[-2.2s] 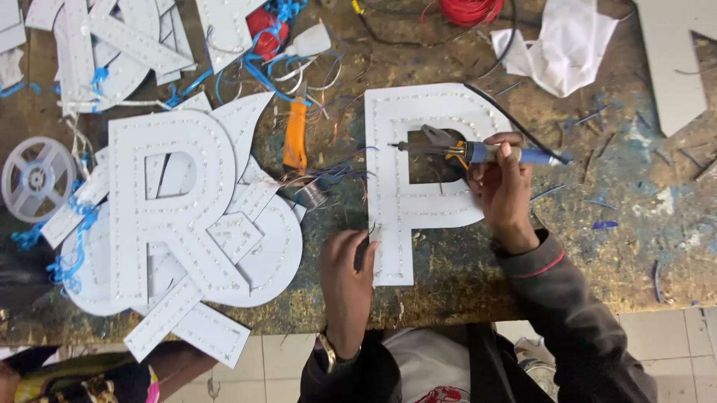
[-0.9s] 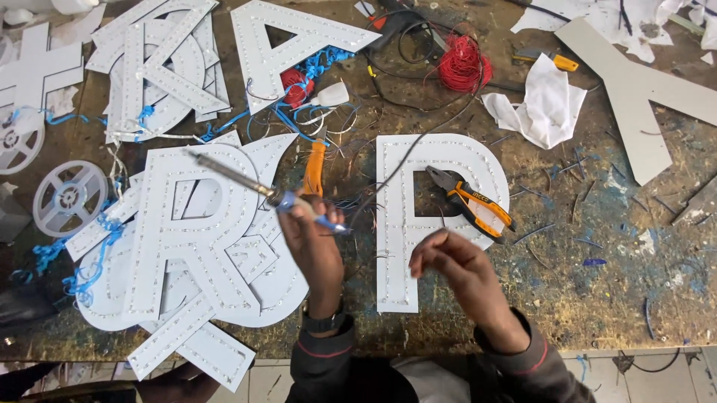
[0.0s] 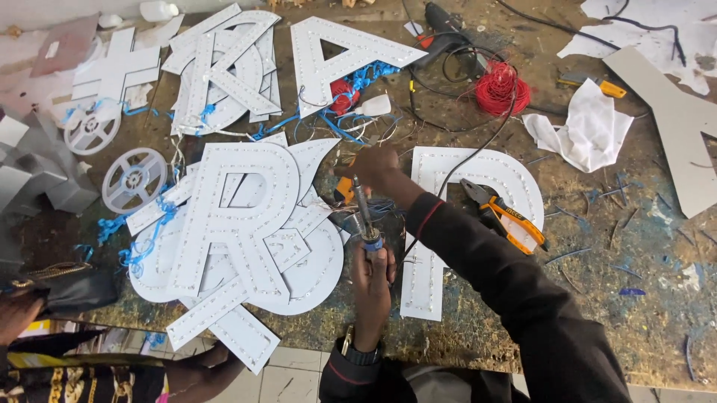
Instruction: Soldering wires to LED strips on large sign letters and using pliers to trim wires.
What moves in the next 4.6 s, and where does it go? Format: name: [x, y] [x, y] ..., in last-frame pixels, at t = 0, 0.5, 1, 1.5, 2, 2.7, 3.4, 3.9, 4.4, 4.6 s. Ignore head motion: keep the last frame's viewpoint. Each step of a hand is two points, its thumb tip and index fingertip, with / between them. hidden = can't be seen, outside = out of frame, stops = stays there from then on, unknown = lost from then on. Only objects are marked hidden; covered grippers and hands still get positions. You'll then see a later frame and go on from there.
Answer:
blue soldering iron: [371, 237] [366, 241] [437, 253] [485, 273] [482, 276] [478, 277] [479, 276] [489, 264] [415, 216] [451, 226]
orange utility knife: [345, 188] [378, 170] [514, 156] [578, 268] [570, 270] [564, 265] [593, 256] [599, 262] [555, 238] [553, 242]
left hand: [381, 250]/[388, 249] [376, 245]/[383, 246] [443, 262]/[438, 258] [490, 289]/[473, 276] [484, 293]/[476, 279] [482, 293]/[473, 284] [480, 294]/[475, 277] [485, 282]/[481, 266] [425, 231]/[407, 221] [450, 241]/[441, 227]
right hand: [328, 173]/[369, 188] [372, 157]/[386, 177] [516, 171]/[504, 161] [561, 276]/[576, 268] [555, 278]/[565, 267] [551, 271]/[558, 262] [586, 266]/[586, 257] [579, 266]/[580, 268] [517, 249]/[551, 242] [517, 255]/[549, 239]

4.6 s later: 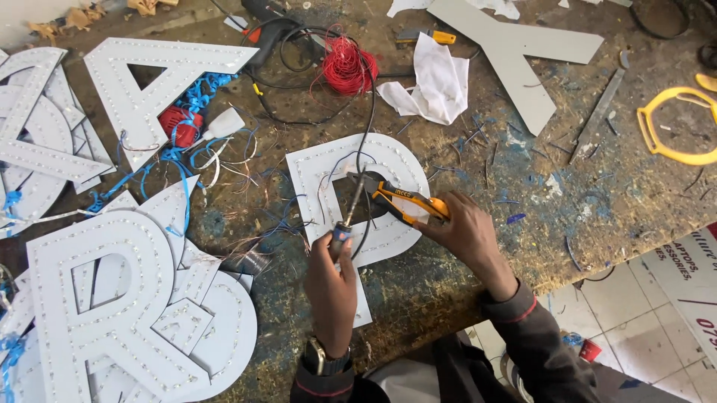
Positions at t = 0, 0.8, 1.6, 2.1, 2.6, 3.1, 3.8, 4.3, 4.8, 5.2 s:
blue soldering iron: [342, 231] [360, 232] [374, 261] [373, 264] [375, 264] stops
orange utility knife: [437, 207] [481, 239] [460, 220] [442, 224] [447, 209] [441, 208] [443, 208] [443, 207] [441, 209] [437, 214]
orange and black pliers: [398, 199] [431, 222] [444, 234] [434, 229] [447, 234] stops
white letter P with LED strips: [354, 219] [375, 237] stops
left hand: [346, 246]/[333, 235] [363, 248]/[352, 238] [373, 278]/[364, 264] [372, 283]/[364, 267] [377, 283]/[362, 262] [381, 284]/[369, 263] stops
right hand: [415, 227]/[436, 201] [448, 255]/[464, 225] [447, 222]/[458, 228] [433, 229]/[445, 228] [435, 213]/[442, 204] [427, 207]/[432, 204] [427, 208]/[437, 203] [428, 208]/[438, 204] [426, 210]/[437, 206] [421, 216]/[429, 210]

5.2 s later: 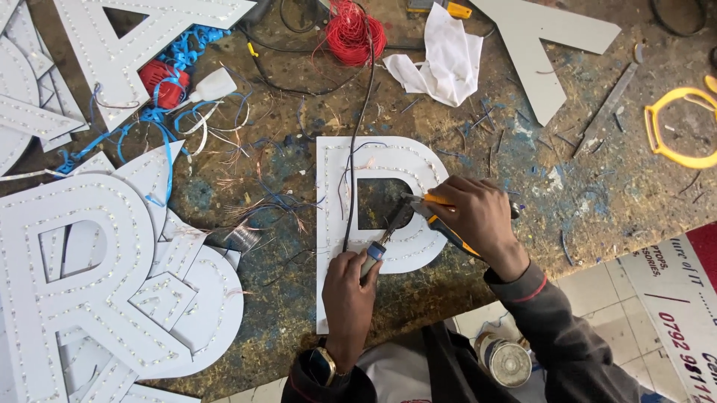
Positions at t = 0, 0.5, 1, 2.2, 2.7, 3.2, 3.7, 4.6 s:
orange utility knife: [440, 200] [449, 194] stops
left hand: [379, 268]/[364, 252] [371, 262]/[364, 250] [366, 254]/[364, 259] [370, 253]/[365, 260] [376, 263]/[366, 256] [377, 262]/[369, 258] [379, 265]/[369, 259] [383, 265]/[373, 262]
right hand: [423, 202]/[432, 196] [432, 197]/[440, 190] [435, 190]/[442, 188] [432, 199]/[442, 190] [434, 196]/[442, 192] [431, 199]/[444, 194] [434, 191]/[445, 188] [431, 197]/[442, 193]

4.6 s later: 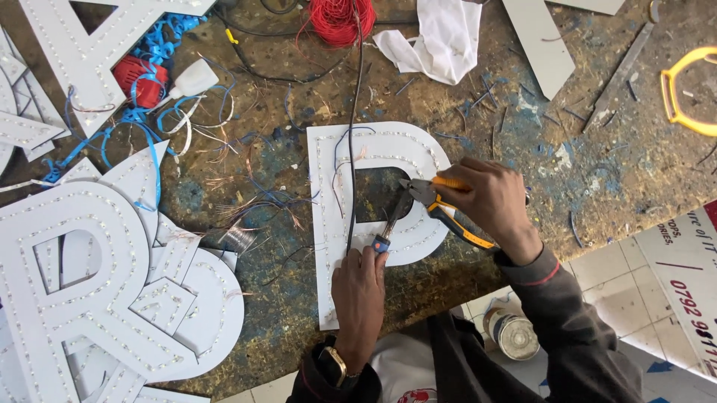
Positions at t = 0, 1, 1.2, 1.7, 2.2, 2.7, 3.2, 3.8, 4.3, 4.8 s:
left hand: [384, 258]/[373, 255] [387, 258]/[374, 255] [386, 258]/[374, 254] [387, 258]/[375, 252] [375, 254]/[372, 249] [373, 247]/[370, 255] [374, 246]/[366, 245] [371, 249]/[368, 248] [369, 248]/[369, 255] [365, 245]/[362, 245]

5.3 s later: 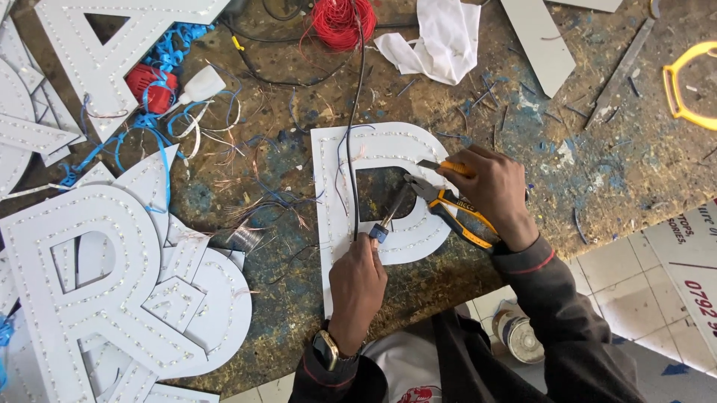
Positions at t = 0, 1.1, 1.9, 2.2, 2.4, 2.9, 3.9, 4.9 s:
blue soldering iron: [379, 232] [365, 226] [391, 176] [388, 166] [405, 155] [428, 131] [447, 151] [489, 54]
orange utility knife: [457, 169] [520, 136] stops
left hand: [371, 248]/[367, 239] [381, 235]/[390, 208] [281, 272]/[282, 264] [287, 273]/[289, 268] [297, 270]/[295, 267] [310, 226]/[309, 218] [285, 279]/[282, 267] [298, 285]/[304, 282]
right hand: [439, 171]/[449, 164] [425, 257]/[422, 243] [386, 153]/[382, 167] [390, 138]/[392, 154] [412, 126]/[406, 146] [441, 104]/[428, 120] [446, 131]/[440, 145] [517, 57]/[470, 38]

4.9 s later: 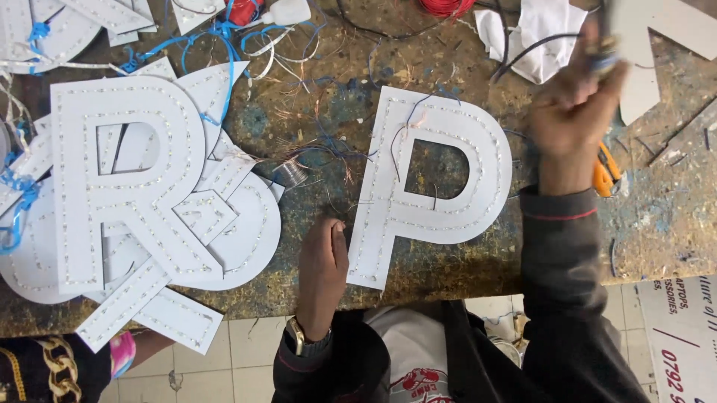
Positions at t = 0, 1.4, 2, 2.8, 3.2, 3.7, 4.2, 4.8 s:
blue soldering iron: [602, 54] [435, 154] [431, 156] [433, 156] [431, 157] [430, 156] [439, 164] [425, 174]
left hand: [339, 231]/[343, 230] [369, 216]/[366, 216] [371, 210]/[369, 212] [369, 212]/[368, 213] [370, 211]/[368, 213] [371, 212]/[369, 213] [372, 247]/[371, 243] [363, 238]/[364, 234]
right hand: [628, 65]/[589, 30] [446, 132]/[433, 146] [442, 135]/[431, 149] [444, 132]/[431, 149] [442, 132]/[428, 150] [441, 130]/[429, 149] [444, 140]/[436, 158] [430, 153]/[421, 167]

